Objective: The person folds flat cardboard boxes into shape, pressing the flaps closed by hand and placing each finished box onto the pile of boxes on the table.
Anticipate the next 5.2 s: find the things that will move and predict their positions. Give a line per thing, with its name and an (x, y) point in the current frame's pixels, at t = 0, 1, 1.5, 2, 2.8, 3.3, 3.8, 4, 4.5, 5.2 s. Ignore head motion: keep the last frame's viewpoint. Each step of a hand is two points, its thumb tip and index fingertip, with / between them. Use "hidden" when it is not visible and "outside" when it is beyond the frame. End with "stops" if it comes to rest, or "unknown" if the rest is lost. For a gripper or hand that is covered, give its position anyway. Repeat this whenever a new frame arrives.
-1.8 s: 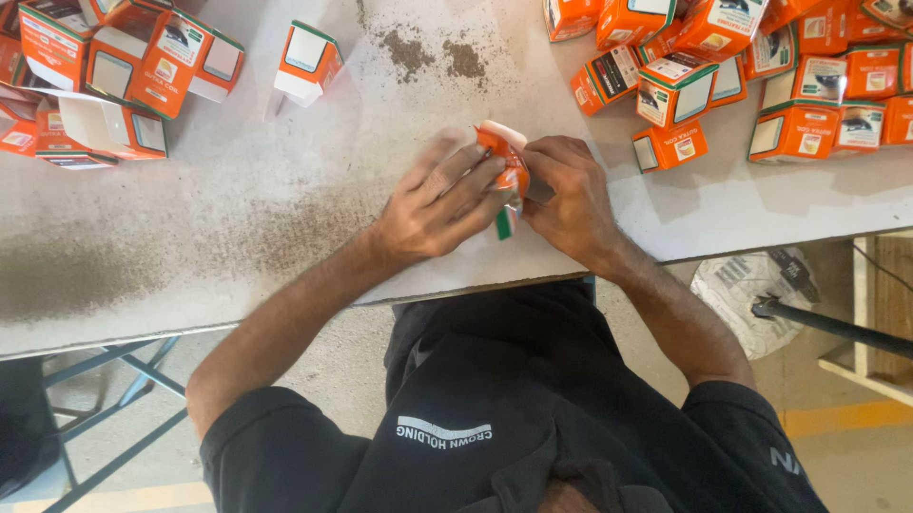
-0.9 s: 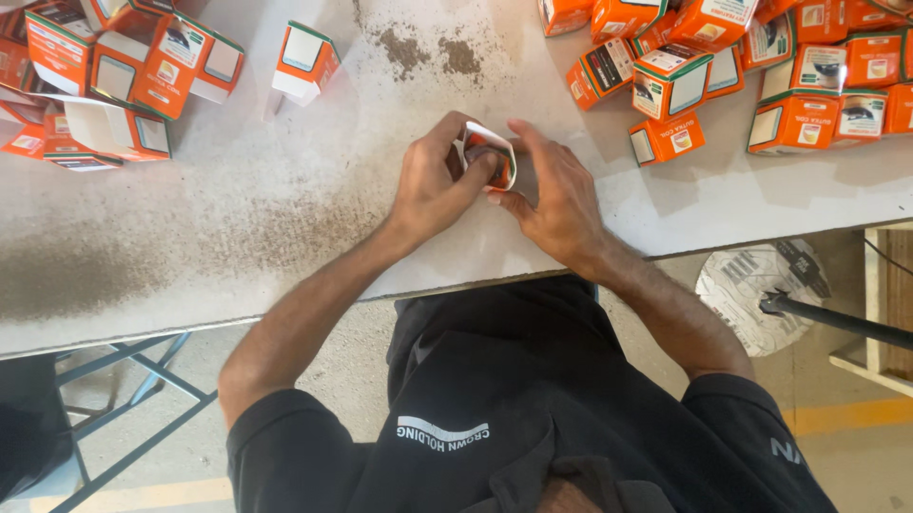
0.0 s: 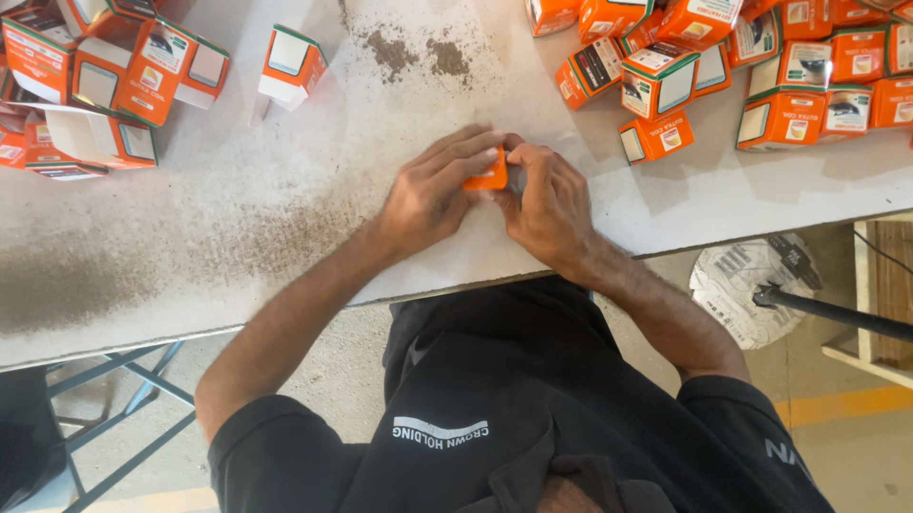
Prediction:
orange cardboard box: (292, 66) (303, 60) (461, 123) (470, 155) (469, 158) (466, 158) (462, 168) (457, 167) (451, 159) (455, 181)
orange and green packet: hidden hidden hidden hidden (491, 194) (470, 161) (461, 165) (455, 162) (446, 155) hidden
left hand: (490, 191)/(492, 160) (343, 89)/(300, 51) unknown
right hand: (493, 186)/(514, 154) (527, 90)/outside (476, 153)/(475, 81) (473, 188)/(474, 124) (479, 196)/(484, 145) (468, 208)/(470, 154) (463, 205)/(474, 149) (464, 206)/(473, 150) (473, 199)/(462, 152) (474, 199)/(492, 157)

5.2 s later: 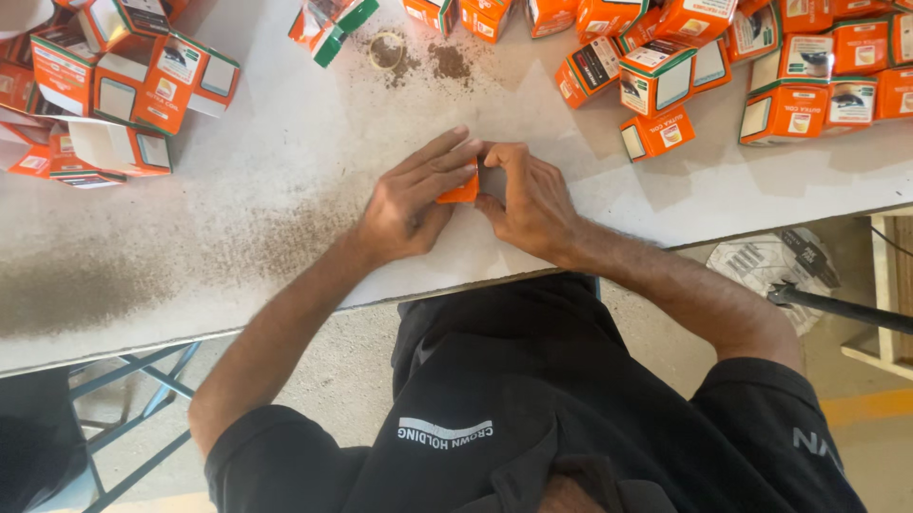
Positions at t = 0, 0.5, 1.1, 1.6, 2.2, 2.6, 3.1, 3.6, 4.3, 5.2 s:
orange cardboard box: (459, 182) (471, 176) (555, 21) hidden hidden hidden hidden hidden hidden hidden
orange cardboard box: (429, 14) (429, 14) (429, 14) (410, 12) (460, 137) (455, 142) (450, 142) (449, 146) (455, 146) hidden
orange and green packet: (328, 26) (328, 26) (328, 26) (360, 119) (459, 160) (457, 147) (450, 145) hidden hidden hidden
left hand: (453, 205)/(470, 173) (469, 204)/(453, 190) (387, 73)/(356, 11) (352, 140)/(374, 99) (457, 177)/(472, 159) (446, 151)/(439, 141) (436, 132)/(446, 116) (444, 135)/(451, 130) (451, 166)/(446, 154) unknown
right hand: (479, 200)/(496, 158) (473, 198)/(496, 158) (529, 87)/(591, 13) (445, 46)/outside (473, 179)/(475, 126) (459, 186)/(469, 124) (462, 180)/(470, 118) (462, 178)/(453, 134) (459, 177)/(481, 142) (502, 85)/outside

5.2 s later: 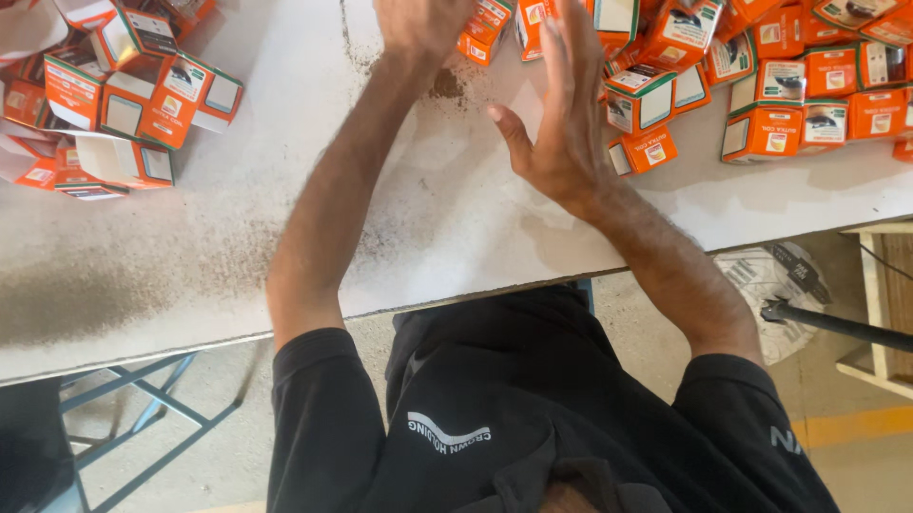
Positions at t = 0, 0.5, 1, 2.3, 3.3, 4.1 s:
orange cardboard box: hidden (464, 109) (458, 149) (456, 141) (454, 153) (444, 140)
orange and green packet: hidden hidden hidden (459, 158) (451, 161) (439, 146)
right hand: (496, 105)/(564, 19) (450, 156)/(478, 71) (462, 183)/(469, 121) (464, 175)/(466, 123) (454, 182)/(467, 124) (458, 183)/(449, 134)

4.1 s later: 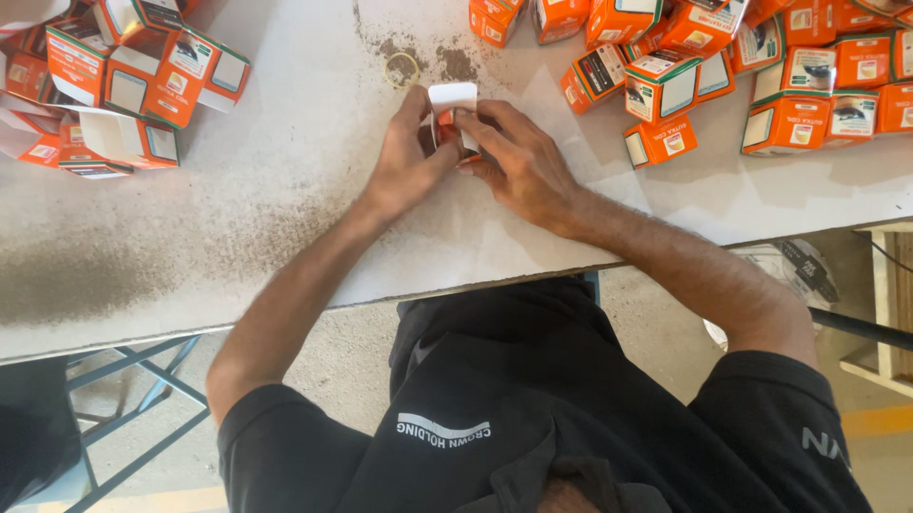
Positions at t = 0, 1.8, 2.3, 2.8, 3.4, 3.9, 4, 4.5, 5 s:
orange cardboard box: hidden hidden (464, 76) (455, 116) (464, 96) (459, 114) (457, 114) (455, 114) (463, 121)
orange and green packet: hidden hidden hidden hidden (462, 153) (467, 120) (466, 118) (450, 122) hidden
orange and green packet: hidden hidden hidden hidden (404, 96) (322, 87) stops
right hand: (467, 170)/(459, 119) (474, 76)/(493, 4) (455, 118)/(480, 42) (455, 154)/(459, 97) (464, 157)/(468, 96) (464, 155)/(467, 86) (465, 158)/(471, 83) (465, 147)/(448, 106) (461, 152)/(468, 120)

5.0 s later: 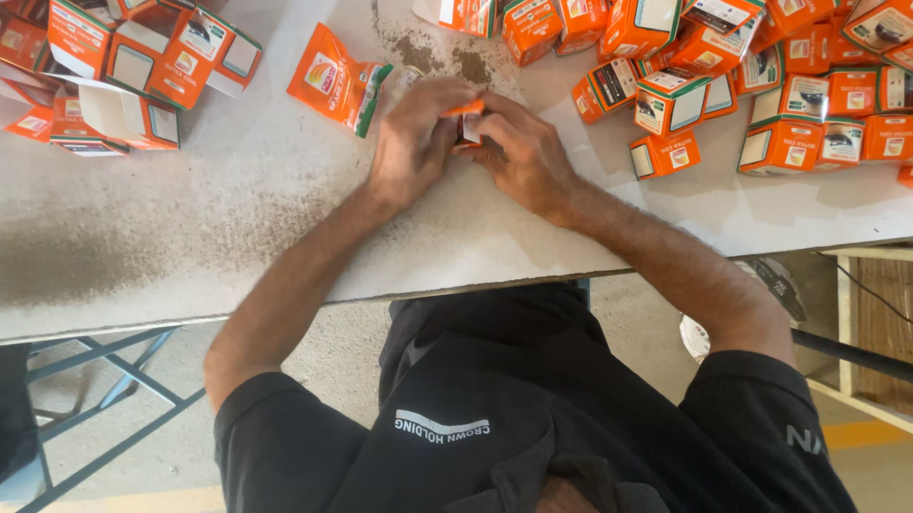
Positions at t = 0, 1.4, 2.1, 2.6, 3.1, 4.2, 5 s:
orange and green packet: (337, 80) (337, 80) (347, 83) (457, 147) (453, 125) hidden hidden
orange cardboard box: (466, 13) (466, 13) (466, 13) (466, 13) (466, 13) (466, 13) (418, 54)
left hand: (446, 119)/(461, 97) (449, 16)/(452, 0) (360, 101)/(371, 71) (446, 168)/(451, 142) (445, 134)/(432, 97) (453, 164)/(449, 120) (443, 95)/(404, 5)
right hand: (462, 153)/(472, 122) (507, 94)/(542, 15) (452, 169)/(463, 115) (461, 167)/(472, 123) (461, 167)/(470, 111) (461, 156)/(478, 111) (569, 27)/outside

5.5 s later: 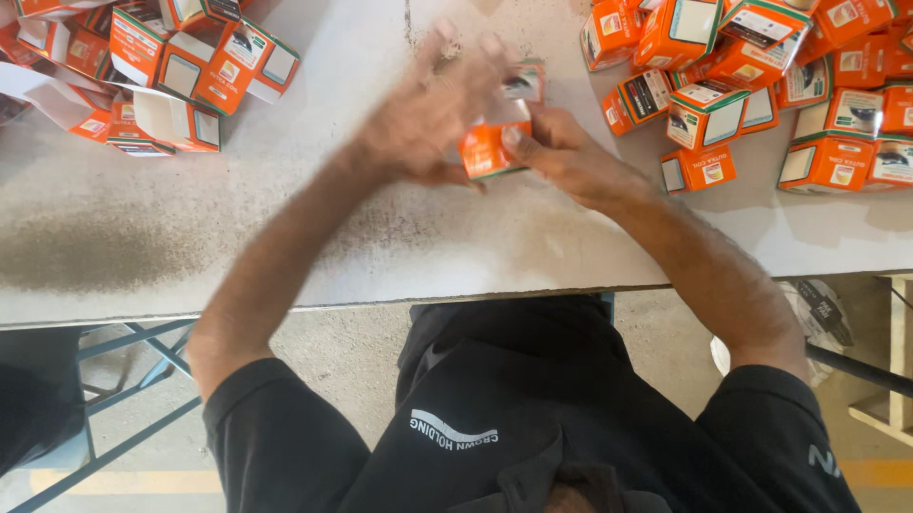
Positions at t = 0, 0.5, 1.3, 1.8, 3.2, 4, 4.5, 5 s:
orange cardboard box: (494, 147) (486, 138) (495, 134) (488, 124) (501, 129) hidden hidden hidden
orange cardboard box: (522, 81) (522, 81) (522, 81) (522, 81) (522, 81) (579, 16) hidden hidden
orange and green packet: hidden (346, 11) (497, 135) (492, 131) hidden hidden hidden hidden
orange cardboard box: hidden hidden hidden hidden hidden hidden (496, 79) (484, 109)
left hand: (462, 158)/(478, 85) (354, 29)/(351, 12) (498, 166)/(479, 119) (476, 116)/(469, 80) (486, 160)/(477, 146) unknown
right hand: (513, 124)/(491, 120) (494, 170)/(483, 104) (500, 159)/(500, 115) (484, 169)/(506, 99) (482, 156)/(518, 68) (552, 44)/(538, 1) (479, 112)/(513, 28) (494, 150)/(498, 91)

